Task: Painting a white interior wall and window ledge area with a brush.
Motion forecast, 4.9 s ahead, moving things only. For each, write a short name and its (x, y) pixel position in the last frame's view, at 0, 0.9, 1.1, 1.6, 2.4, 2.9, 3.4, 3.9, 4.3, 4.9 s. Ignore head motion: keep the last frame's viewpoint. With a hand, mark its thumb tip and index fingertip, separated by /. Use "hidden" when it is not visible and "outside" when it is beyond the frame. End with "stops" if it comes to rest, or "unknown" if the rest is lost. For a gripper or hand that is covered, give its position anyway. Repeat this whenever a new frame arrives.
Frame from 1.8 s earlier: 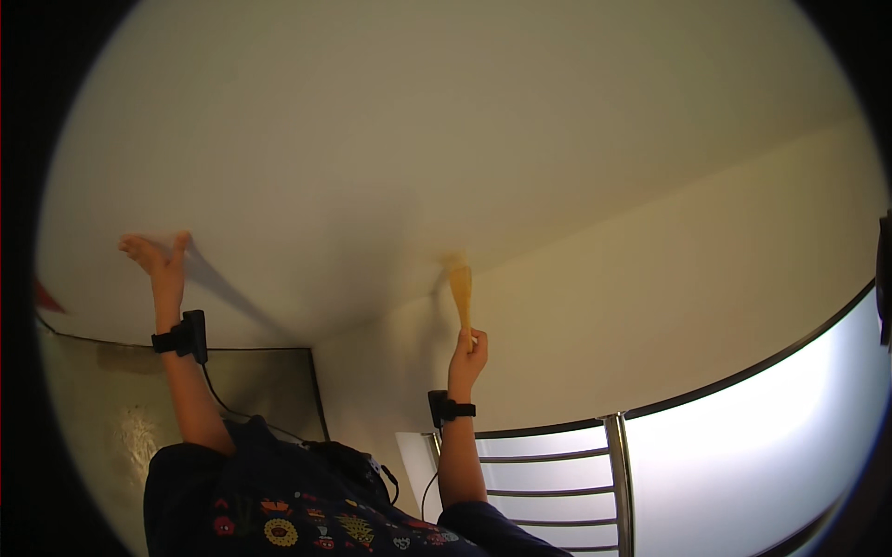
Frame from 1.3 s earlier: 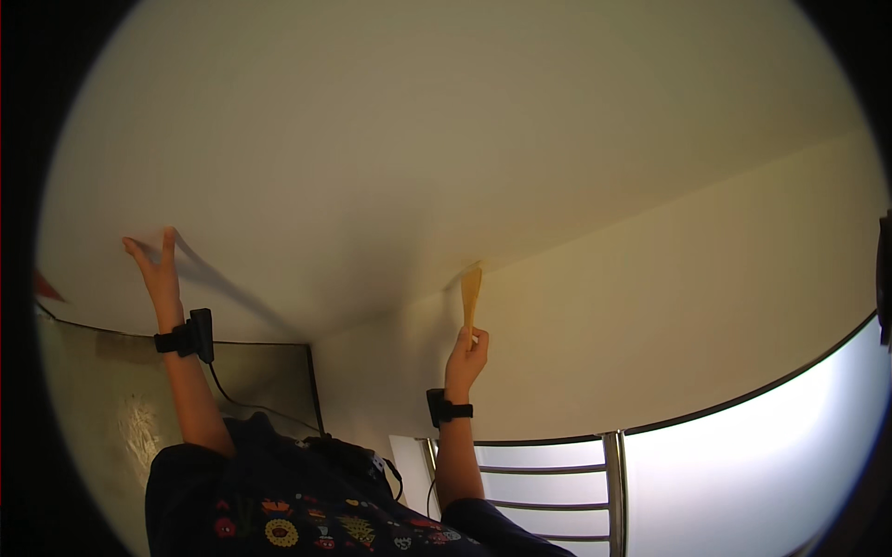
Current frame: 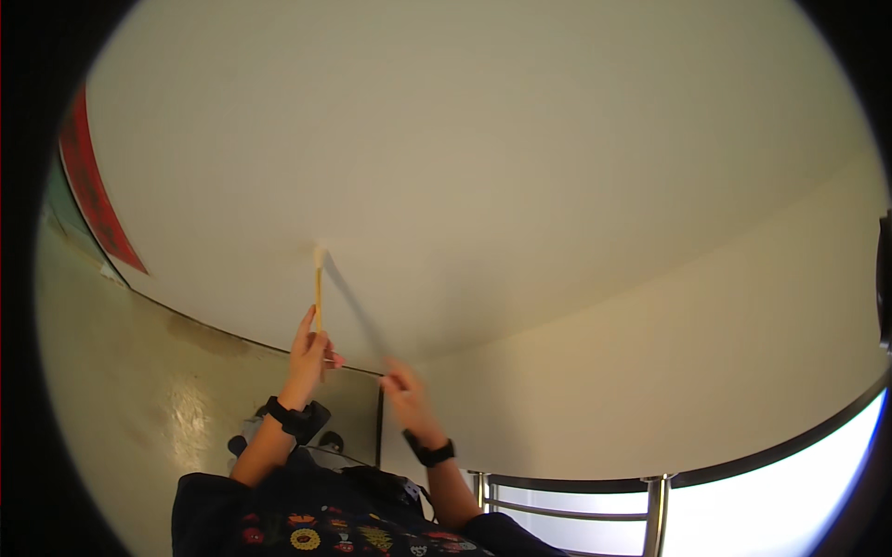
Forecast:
wooden-handled paintbrush: (319, 290) (249, 272) (260, 265) (367, 284) (392, 306) (288, 279) (307, 288) (357, 299) (250, 277) (357, 287)
left hand: (325, 331)/(313, 305) (255, 283)/(253, 275) (258, 275)/(257, 268) (353, 308)/(353, 290) (381, 326)/(380, 309) (284, 302)/(281, 283) (298, 308)/(296, 291) (344, 319)/(348, 301) (248, 297)/(245, 281) (342, 310)/(344, 291)
right hand: (385, 376)/(389, 357) (541, 392)/(552, 380) (537, 394)/(551, 381) (532, 399)/(549, 383) stops

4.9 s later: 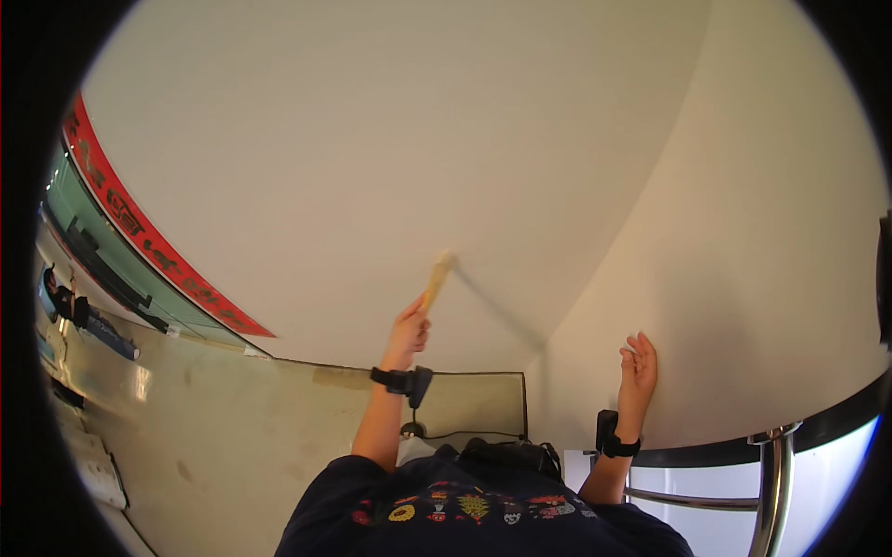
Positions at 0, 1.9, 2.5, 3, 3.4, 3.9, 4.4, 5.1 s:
wooden-handled paintbrush: (435, 284) (325, 271) (376, 317) (330, 271) (379, 311) (354, 252) (393, 288) (401, 316)
left hand: (424, 306)/(425, 291) (329, 303)/(322, 286) (375, 338)/(372, 323) (334, 306)/(328, 282) (375, 333)/(375, 315) (357, 293)/(353, 267) (387, 317)/(387, 295) (399, 338)/(398, 319)

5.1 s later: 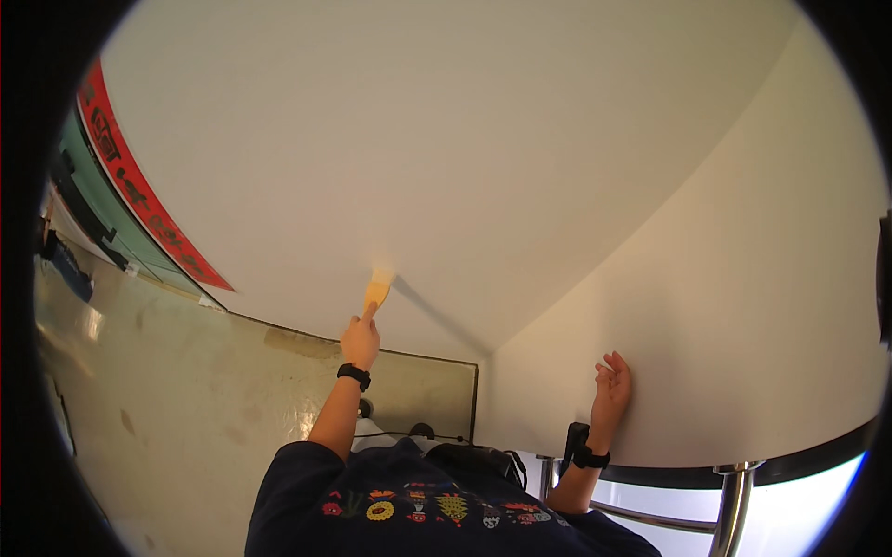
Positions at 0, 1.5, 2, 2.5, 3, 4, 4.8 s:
wooden-handled paintbrush: (376, 292) (278, 231) (418, 286) (311, 266) (433, 284) (461, 272) (315, 253)
left hand: (370, 315)/(372, 295) (290, 262)/(281, 247) (399, 311)/(400, 296) (313, 289)/(312, 277) (414, 309)/(419, 294) (437, 300)/(441, 283) (320, 276)/(316, 262)

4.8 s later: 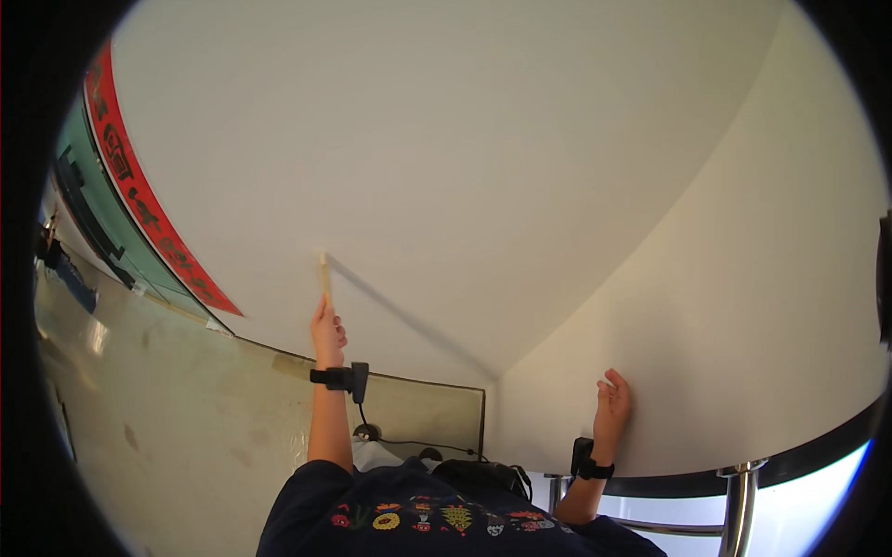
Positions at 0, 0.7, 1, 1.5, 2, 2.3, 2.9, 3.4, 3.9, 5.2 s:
wooden-handled paintbrush: (326, 281) (468, 289) (422, 280) (311, 269) (429, 273) (439, 256) (374, 265) (379, 305) (336, 223) (306, 227)
left hand: (331, 304)/(327, 290) (448, 315)/(454, 300) (405, 303)/(411, 289) (312, 294)/(308, 280) (414, 303)/(416, 285) (421, 294)/(427, 275) (369, 305)/(369, 278) (372, 327)/(373, 310) (327, 266)/(327, 240) (299, 266)/(297, 244)

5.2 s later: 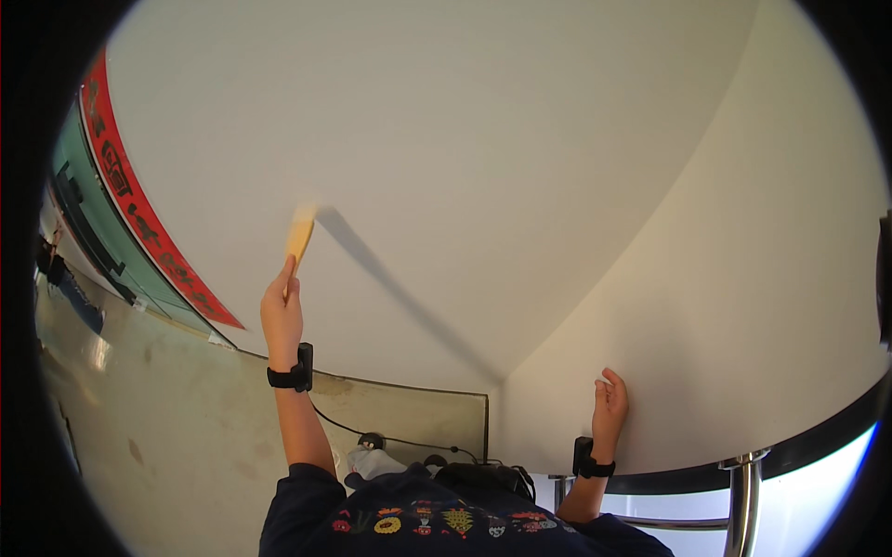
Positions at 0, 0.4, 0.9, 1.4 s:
wooden-handled paintbrush: (298, 240) (344, 297) (363, 288) (369, 253)
left hand: (294, 277)/(291, 256) (338, 321)/(337, 305) (352, 310)/(354, 295) (362, 297)/(363, 271)

